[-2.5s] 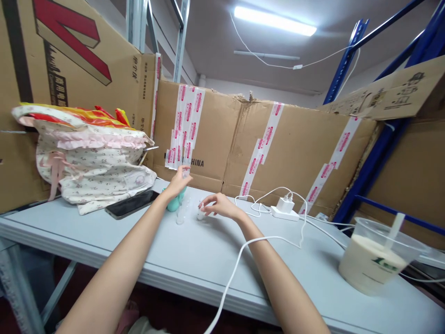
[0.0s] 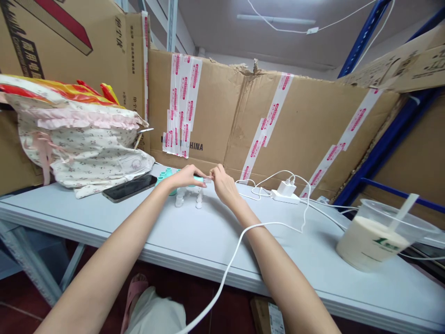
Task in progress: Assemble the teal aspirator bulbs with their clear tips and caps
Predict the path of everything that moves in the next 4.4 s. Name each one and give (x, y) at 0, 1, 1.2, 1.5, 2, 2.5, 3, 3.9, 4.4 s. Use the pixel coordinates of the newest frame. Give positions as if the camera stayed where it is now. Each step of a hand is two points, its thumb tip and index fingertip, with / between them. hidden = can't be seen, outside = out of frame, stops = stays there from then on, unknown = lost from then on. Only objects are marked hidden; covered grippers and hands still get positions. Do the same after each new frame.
teal aspirator bulb: (198, 179) (197, 178) (198, 179) (198, 180) (198, 179) (208, 175) (207, 173) (182, 155) (186, 159)
clear aspirator tip: (208, 179) (207, 180) (207, 180) (206, 180) (207, 180) (218, 171) (218, 170) (190, 148) (195, 153)
left hand: (206, 187)/(208, 180) (207, 186)/(208, 182) (208, 187)/(210, 181) (207, 188)/(206, 185) (207, 185)/(210, 181) (215, 180)/(222, 168) (214, 178)/(221, 166) (188, 155)/(187, 150) (192, 160)/(193, 155)
right hand: (210, 175)/(210, 176) (209, 180)/(208, 179) (212, 182)/(210, 182) (210, 182)/(209, 182) (211, 181)/(210, 181) (220, 173)/(220, 174) (226, 169)/(222, 169) (192, 192)/(193, 195) (191, 191)/(192, 194)

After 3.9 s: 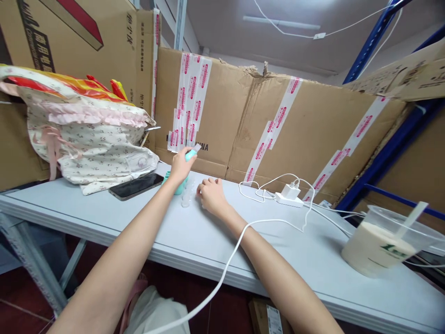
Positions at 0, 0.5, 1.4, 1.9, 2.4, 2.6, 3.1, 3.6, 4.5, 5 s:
teal aspirator bulb: (190, 155) (194, 159) (210, 169) (182, 156) (184, 161) (184, 163) (182, 165) (184, 173) (179, 168) (179, 168)
clear aspirator tip: (197, 148) (202, 153) (219, 166) hidden hidden hidden hidden hidden hidden hidden
left hand: (195, 155)/(195, 149) (200, 161)/(200, 155) (215, 169)/(214, 170) (188, 154)/(185, 151) unknown
right hand: (198, 193)/(199, 195) (198, 192)/(198, 195) (219, 167)/(220, 162) (191, 203)/(187, 193) (185, 204)/(186, 188) (191, 196)/(192, 185) (192, 196)/(191, 189) (191, 198)/(191, 193) (214, 182)/(213, 182) (210, 188)/(208, 190)

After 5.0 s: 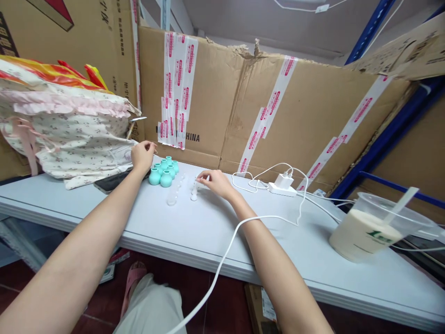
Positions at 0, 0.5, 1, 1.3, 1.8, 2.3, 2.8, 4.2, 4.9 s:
small white cap: (193, 197) (193, 197) (194, 197) (186, 194) (181, 192) (190, 182) (198, 165) (184, 153) (183, 154)
left hand: (153, 145)/(156, 147) (147, 145)/(151, 146) (158, 141)/(162, 143) (169, 145)/(171, 148) (169, 146)/(171, 150) (173, 145)/(173, 149) (199, 166)/(200, 164) (187, 157)/(186, 154) (185, 157)/(185, 153)
right hand: (198, 180)/(198, 181) (224, 172)/(221, 175) (196, 197)/(196, 194) (189, 202)/(186, 191) (181, 195)/(183, 189) (191, 179)/(191, 180) (200, 169)/(200, 170) (192, 180)/(191, 181) (194, 176)/(195, 174)

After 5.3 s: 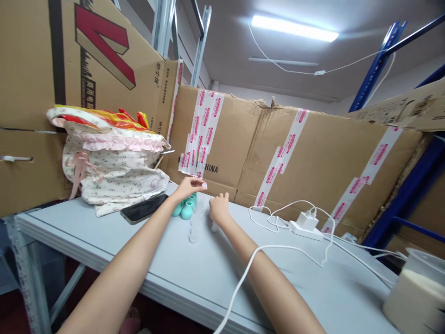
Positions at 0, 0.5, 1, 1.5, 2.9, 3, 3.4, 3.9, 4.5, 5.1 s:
small white cap: (204, 186) (210, 187) (228, 201) (229, 200) (236, 203) (237, 203) (239, 205) (238, 201) (240, 198) (243, 205)
left hand: (207, 189)/(206, 185) (212, 191)/(211, 187) (227, 205)/(225, 200) (229, 203)/(225, 199) (231, 201)/(231, 200) (232, 202)/(232, 201) (233, 202)/(234, 204) (233, 199)/(232, 198) (232, 197)/(231, 195) (236, 202)/(237, 202)
right hand: (213, 208)/(212, 206) (217, 193)/(215, 195) (230, 197)/(229, 199) (230, 198)/(229, 200) (233, 202)/(230, 196) (234, 202)/(229, 197) (234, 204)/(231, 199) (233, 198)/(231, 194) (235, 196)/(233, 195) (234, 203)/(232, 197)

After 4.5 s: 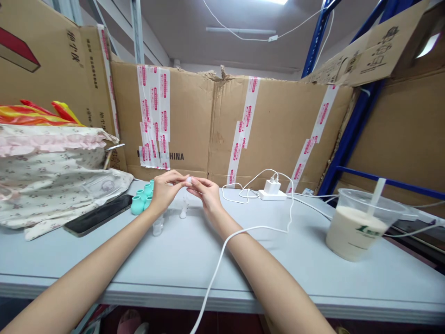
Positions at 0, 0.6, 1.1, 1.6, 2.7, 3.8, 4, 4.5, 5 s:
small white cap: (189, 180) (193, 185) (194, 185) (192, 184) (213, 197) (211, 203) stops
clear aspirator tip: (156, 230) (156, 230) (156, 230) (156, 230) (156, 230) (156, 219) (182, 184) (164, 170) (175, 177)
small white valve insert: hidden hidden hidden hidden (183, 214) (183, 214) (183, 214) (176, 215) (183, 197)
left hand: (190, 181)/(190, 179) (193, 184)/(194, 184) (193, 184)/(197, 183) (192, 184)/(195, 184) (156, 167)/(162, 170) (159, 166)/(163, 169) (181, 179)/(184, 181) (163, 163)/(170, 167) (174, 174)/(176, 172)
right hand: (192, 179)/(192, 179) (194, 186)/(192, 181) (195, 186)/(192, 180) (194, 184)/(191, 177) (214, 201)/(212, 198) (156, 220)/(155, 211) (178, 186)/(180, 182) (172, 214)/(173, 213) (180, 197)/(181, 196)

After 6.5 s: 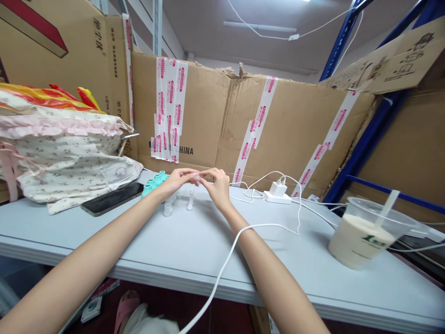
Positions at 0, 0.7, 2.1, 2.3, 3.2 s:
clear aspirator tip: (197, 177) (198, 176) (198, 175) (186, 167) (183, 166)
left hand: (198, 174)/(202, 175) (199, 175)/(201, 169) (198, 171)/(200, 171) (186, 164)/(189, 163) (192, 169)/(193, 160)
right hand: (199, 175)/(199, 176) (200, 177)/(200, 173) (204, 175)/(202, 170) (222, 169)/(219, 170) (208, 184)/(210, 181)

